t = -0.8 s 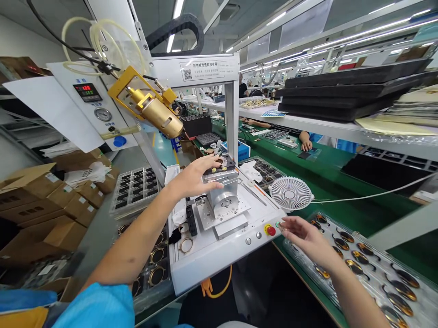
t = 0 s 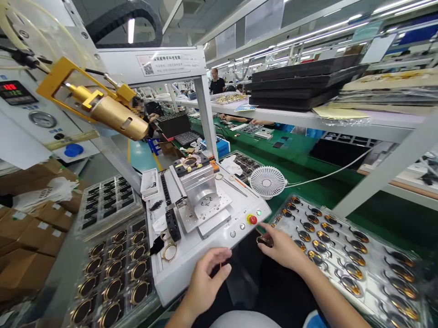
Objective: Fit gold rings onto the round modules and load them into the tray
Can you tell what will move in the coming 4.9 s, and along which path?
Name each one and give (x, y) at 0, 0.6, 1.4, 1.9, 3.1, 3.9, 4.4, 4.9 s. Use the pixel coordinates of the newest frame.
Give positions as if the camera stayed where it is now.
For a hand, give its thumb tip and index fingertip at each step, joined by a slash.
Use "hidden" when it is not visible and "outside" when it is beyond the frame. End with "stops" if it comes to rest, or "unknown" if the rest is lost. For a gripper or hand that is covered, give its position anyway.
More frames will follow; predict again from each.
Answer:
gold ring watch case: (266, 241) (241, 269) (230, 276) (239, 295) (240, 289) (236, 286) (224, 272) (223, 275)
round black module with flex cable: hidden hidden (282, 220) (242, 256) (230, 239) (238, 252) (226, 273) (225, 276)
left hand: (228, 265)/(227, 251) (241, 271)/(238, 257) (234, 281)/(233, 262) (238, 309)/(238, 256) (245, 307)/(235, 256) (238, 299)/(236, 259) (227, 290)/(221, 259) (228, 294)/(219, 261)
right hand: (259, 246)/(255, 223) (261, 243)/(261, 231) (282, 218)/(277, 215) (243, 249)/(238, 249) (228, 248)/(227, 241) (234, 251)/(239, 254) (222, 277)/(235, 269) (224, 278)/(231, 266)

